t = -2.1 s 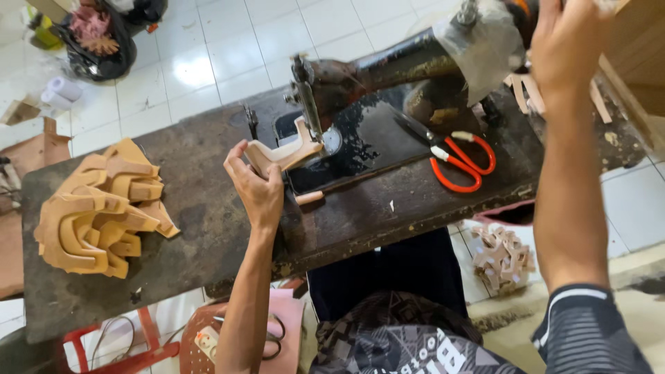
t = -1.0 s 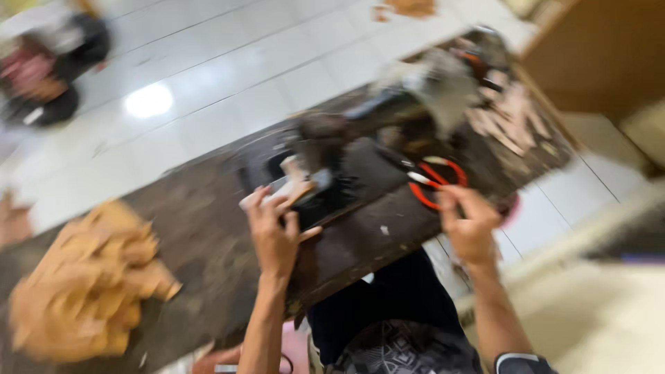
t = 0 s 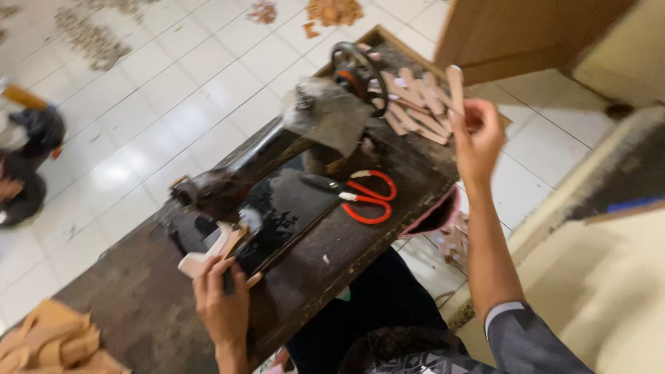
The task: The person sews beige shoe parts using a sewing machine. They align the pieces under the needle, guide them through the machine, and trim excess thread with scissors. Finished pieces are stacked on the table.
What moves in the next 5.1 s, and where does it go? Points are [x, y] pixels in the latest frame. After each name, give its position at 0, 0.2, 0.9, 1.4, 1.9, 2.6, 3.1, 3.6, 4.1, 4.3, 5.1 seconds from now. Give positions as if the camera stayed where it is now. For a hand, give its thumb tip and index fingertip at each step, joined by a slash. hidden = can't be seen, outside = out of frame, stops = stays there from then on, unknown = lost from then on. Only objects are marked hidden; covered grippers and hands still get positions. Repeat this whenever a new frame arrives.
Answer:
beige forked shoe piece: [215, 252] [211, 253] [211, 253] [211, 253] [226, 235] [224, 234] [222, 235] [219, 232] [219, 227] [217, 224] [240, 259]
beige strap with white tip: [456, 91] [302, 223] [277, 276] [288, 289] [300, 261] stops
small white round patch: hidden hidden [263, 252] [301, 201] [261, 221] [249, 226] [244, 227] [243, 227] [239, 229] stops
black sewing machine handwheel: [359, 79] [359, 79] [359, 79] [359, 79] [359, 79] [359, 79] [359, 79] [341, 95] [310, 120] stops
left hand: [236, 263]/[229, 257] [274, 259]/[268, 251] [266, 262]/[268, 259] [283, 267]/[284, 270] [250, 247]/[243, 232] [252, 250]/[247, 242] [249, 249]/[242, 233] [247, 250]/[243, 225] [237, 245]/[238, 232] [234, 246]/[236, 234] [249, 246]/[237, 236]
right hand: [449, 108]/[460, 102] [325, 236]/[325, 228] [274, 263]/[272, 252] [301, 204]/[303, 197] [270, 218]/[267, 212] [258, 225]/[262, 218] [256, 229]/[248, 217] unknown

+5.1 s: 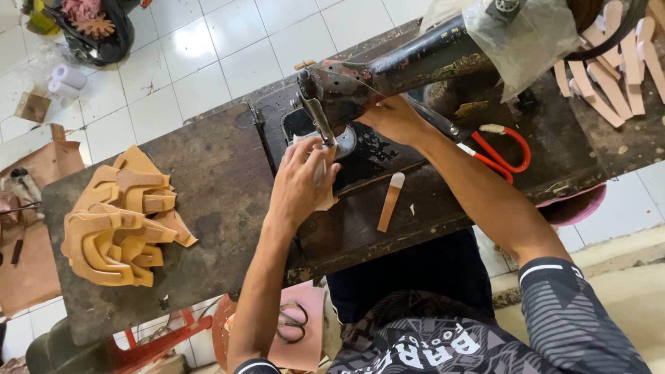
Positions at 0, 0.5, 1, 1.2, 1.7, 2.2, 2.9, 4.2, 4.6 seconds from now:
beige forked shoe piece: [322, 177] [362, 168] [362, 159] [363, 150] [347, 142] [340, 134] [291, 145] [358, 162] [362, 149]
left hand: [336, 167]/[327, 152] [348, 169]/[335, 155] [325, 155]/[312, 140] [328, 159]/[314, 145] [339, 166]/[318, 150] [322, 150]/[318, 132] [326, 162]/[316, 143] [321, 156]/[312, 152] [329, 159]/[314, 165]
right hand: [345, 108]/[337, 101] [341, 113]/[331, 89] [342, 114]/[335, 113] [344, 117]/[338, 115] [342, 117]/[335, 113] [338, 112]/[329, 109] [340, 115]/[332, 114] [334, 110]/[328, 113] [334, 111]/[326, 110]

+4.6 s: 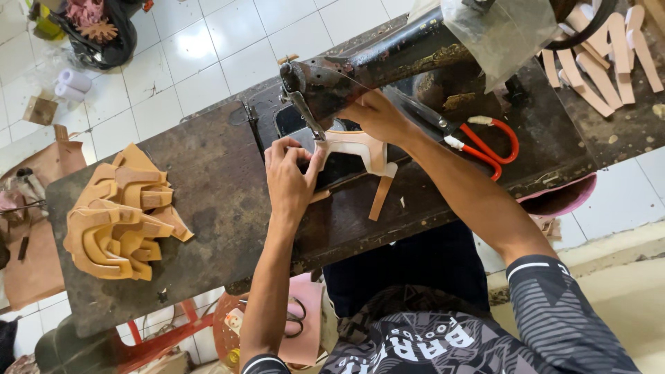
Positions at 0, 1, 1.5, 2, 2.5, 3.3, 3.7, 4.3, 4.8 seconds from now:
beige forked shoe piece: [354, 143] [357, 139] [357, 141] [349, 161] [317, 192] [291, 170] [293, 154] [295, 146] [295, 146]
beige strap with white tip: [382, 193] [382, 193] [382, 193] [382, 193] [382, 193] [390, 196] [391, 138] [352, 125] [351, 125]
small white round patch: [320, 143] [321, 138] [319, 137] [314, 149] [281, 184] [269, 163] [268, 152] [270, 141] [271, 142]
black sewing machine handwheel: [580, 10] [580, 10] [580, 10] hidden hidden outside stops
left hand: [321, 154]/[307, 159] [321, 148]/[309, 156] [320, 151]/[308, 159] [313, 164]/[303, 172] [280, 199]/[270, 188] [326, 163]/[317, 153] [332, 165]/[321, 152] [331, 167]/[326, 161] [330, 167]/[326, 162]
right hand: [324, 105]/[317, 104] [310, 89]/[304, 38] [416, 96]/[405, 88] unknown

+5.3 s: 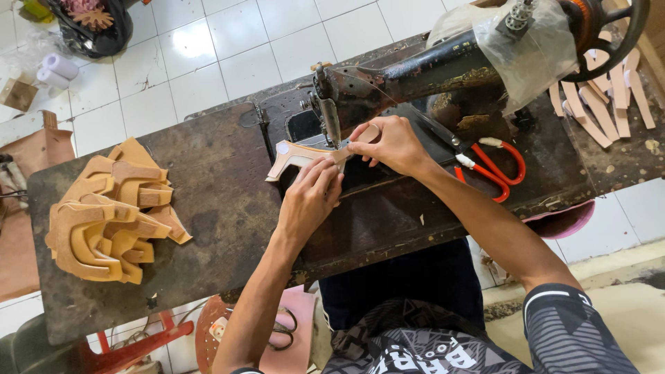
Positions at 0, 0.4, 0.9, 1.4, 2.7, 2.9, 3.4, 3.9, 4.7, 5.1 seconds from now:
beige forked shoe piece: [306, 154] [298, 142] [298, 143] [299, 133] [297, 131] [297, 130] [294, 129] [342, 165] [339, 162] [337, 161]
beige strap with white tip: [364, 138] [361, 139] [360, 135] [361, 141] [350, 140] [350, 139] [351, 137] hidden hidden hidden
small white round patch: [283, 148] [283, 135] [282, 135] [287, 120] [285, 119] [284, 120] [284, 119] hidden hidden hidden
black sewing machine handwheel: [608, 25] [608, 25] [592, 15] [607, 39] stops
left hand: [339, 178]/[336, 168] [333, 178]/[337, 150] [332, 173]/[336, 148] [328, 170]/[334, 149] [325, 166]/[327, 155] [326, 165]/[327, 155] [320, 155]/[318, 142] [333, 170]/[333, 158] [326, 166]/[328, 157] [324, 163]/[327, 154]
right hand: [351, 144]/[353, 140] [426, 126]/[421, 122] outside [420, 132]/[421, 126] [363, 145]/[355, 140] [363, 145]/[352, 140] [360, 132]/[366, 129] [346, 115]/[344, 71] [346, 121]/[344, 120] [345, 122]/[345, 127]

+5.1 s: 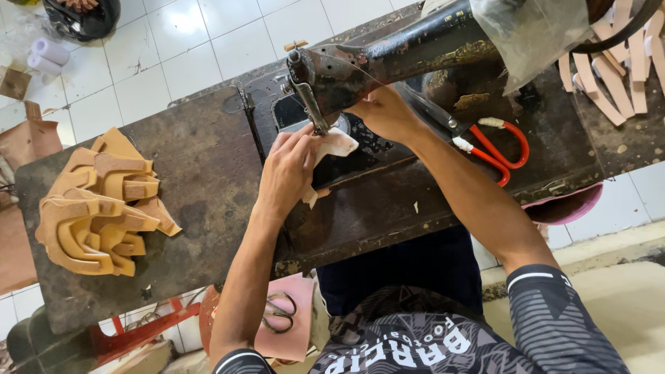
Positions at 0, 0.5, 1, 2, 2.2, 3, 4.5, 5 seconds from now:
beige forked shoe piece: [328, 145] [327, 145] [329, 141] [354, 151] [354, 152] [352, 153] [338, 121] [301, 109]
left hand: [314, 148]/[317, 138] [312, 150]/[318, 140] [315, 148]/[315, 141] [312, 136]/[306, 126] [313, 138]/[305, 127] [313, 138]/[304, 129] [326, 148]/[311, 120] [330, 155]/[311, 122]
right hand: [336, 103]/[337, 108] [335, 103]/[335, 106] [338, 103]/[337, 109] [336, 97]/[339, 101] [338, 100]/[333, 99] [340, 99]/[336, 100] [341, 100]/[351, 110] [346, 143]/[337, 137]

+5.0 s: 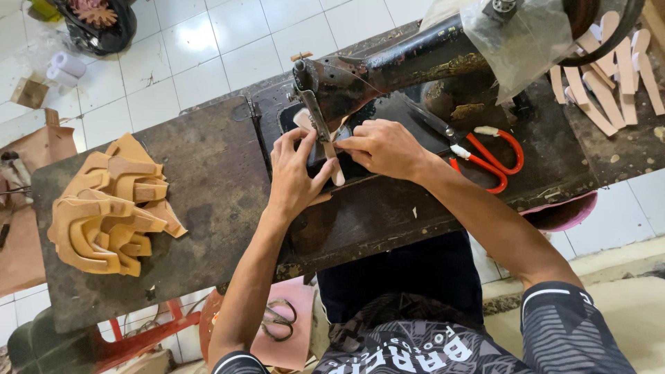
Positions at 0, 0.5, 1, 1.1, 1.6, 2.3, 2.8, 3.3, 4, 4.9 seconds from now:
beige forked shoe piece: [306, 118] [343, 56] [348, 52] [349, 52] [344, 52] [283, 96] [269, 114] [255, 141] [265, 198] [342, 198]
beige strap with white tip: [334, 163] [330, 151] [327, 145] [327, 144] [319, 135] [307, 122] [309, 143] [314, 146] [322, 151] [329, 153]
small white round patch: hidden hidden hidden hidden [356, 59] [307, 75] [271, 87] [247, 124] [251, 194] hidden
left hand: [333, 163]/[315, 131] [327, 160]/[315, 131] [326, 153]/[316, 133] [325, 151]/[316, 132] [323, 149]/[319, 132] [323, 148]/[321, 134] [321, 157]/[316, 139] [324, 163]/[316, 146] [333, 170]/[323, 150] [335, 174]/[329, 152]
right hand: [348, 152]/[340, 145] [351, 153]/[341, 146] [351, 153]/[340, 145] [351, 150]/[341, 144] [342, 105]/[339, 108] [343, 114]/[331, 105] [344, 114]/[333, 94] [341, 116]/[331, 103] [338, 118]/[330, 108] [349, 153]/[342, 145]

